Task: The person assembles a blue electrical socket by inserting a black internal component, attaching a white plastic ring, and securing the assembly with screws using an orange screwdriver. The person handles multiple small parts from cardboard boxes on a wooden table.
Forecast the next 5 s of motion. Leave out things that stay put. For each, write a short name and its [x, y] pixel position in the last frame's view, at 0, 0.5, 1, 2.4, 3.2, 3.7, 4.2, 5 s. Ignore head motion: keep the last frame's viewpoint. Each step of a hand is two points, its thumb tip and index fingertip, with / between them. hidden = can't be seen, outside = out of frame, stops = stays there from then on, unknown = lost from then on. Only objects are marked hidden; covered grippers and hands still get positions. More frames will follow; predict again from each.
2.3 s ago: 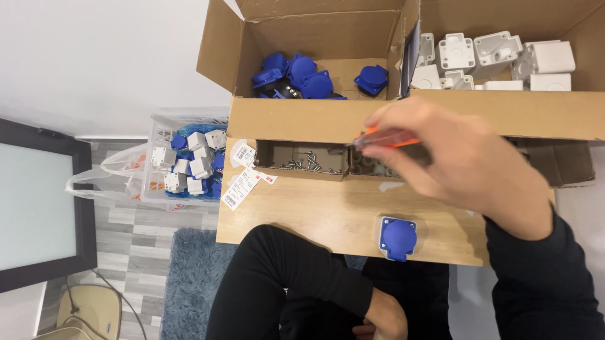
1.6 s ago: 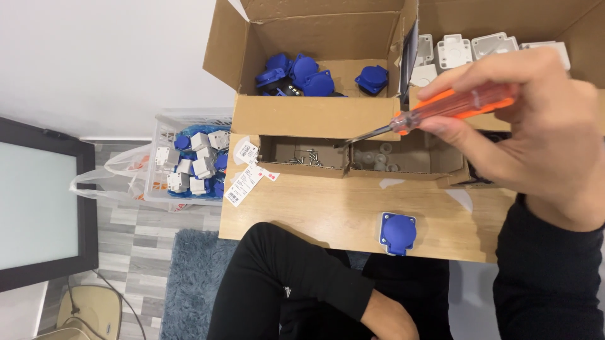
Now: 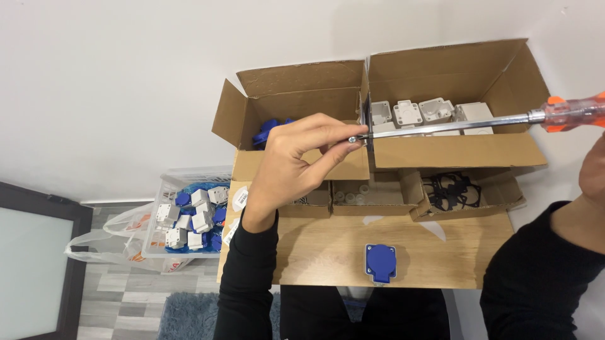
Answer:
orange-handled screwdriver: hidden hidden [521, 141] [466, 198] [452, 201] [439, 200] stops
blue socket with white base: [381, 262] [381, 262] [381, 262] [390, 249] [390, 254] [391, 250] [387, 247] [380, 244]
small metal screw: [354, 139] [353, 135] [369, 161] [417, 222] hidden hidden hidden hidden
left hand: [354, 143]/[364, 132] [347, 137]/[359, 131] [362, 163]/[371, 159] [360, 248]/[383, 236] [378, 275]/[369, 241] [401, 282]/[403, 235] [398, 275]/[407, 244] [393, 266]/[400, 238]

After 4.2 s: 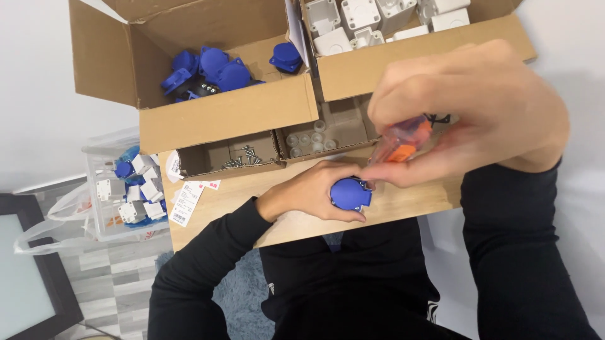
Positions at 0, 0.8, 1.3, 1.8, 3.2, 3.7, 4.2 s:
orange-handled screwdriver: [395, 147] [401, 152] [389, 142] [400, 151] [419, 233] [389, 178] [395, 171]
blue socket with white base: [350, 194] [342, 191] stops
left hand: [364, 224]/[370, 188] [357, 215]/[361, 183] [357, 214]/[356, 184] [358, 216]/[361, 184] [358, 215]/[355, 184] [356, 215]/[363, 180] [355, 216]/[362, 180]
right hand: [362, 181]/[391, 141] [424, 161]/[368, 115] [344, 180]/[366, 135] [427, 148]/[360, 112] [438, 224]/[359, 219] [362, 194]/[357, 172] [427, 178]/[346, 159]

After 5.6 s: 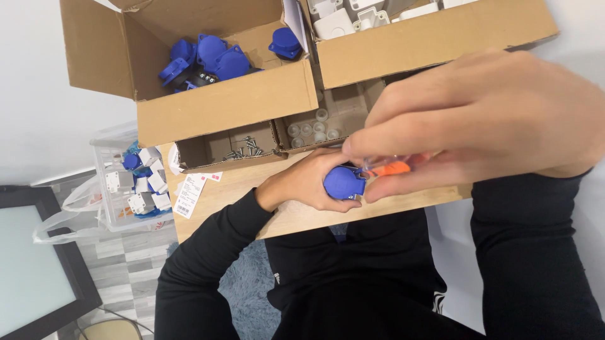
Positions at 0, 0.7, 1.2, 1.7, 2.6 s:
orange-handled screwdriver: [388, 166] [410, 160] [381, 160] [402, 186] [415, 173]
right hand: [366, 185]/[354, 151] [437, 156]/[363, 137] [373, 169]/[375, 146] [442, 159]/[357, 182] [415, 201]/[387, 163]

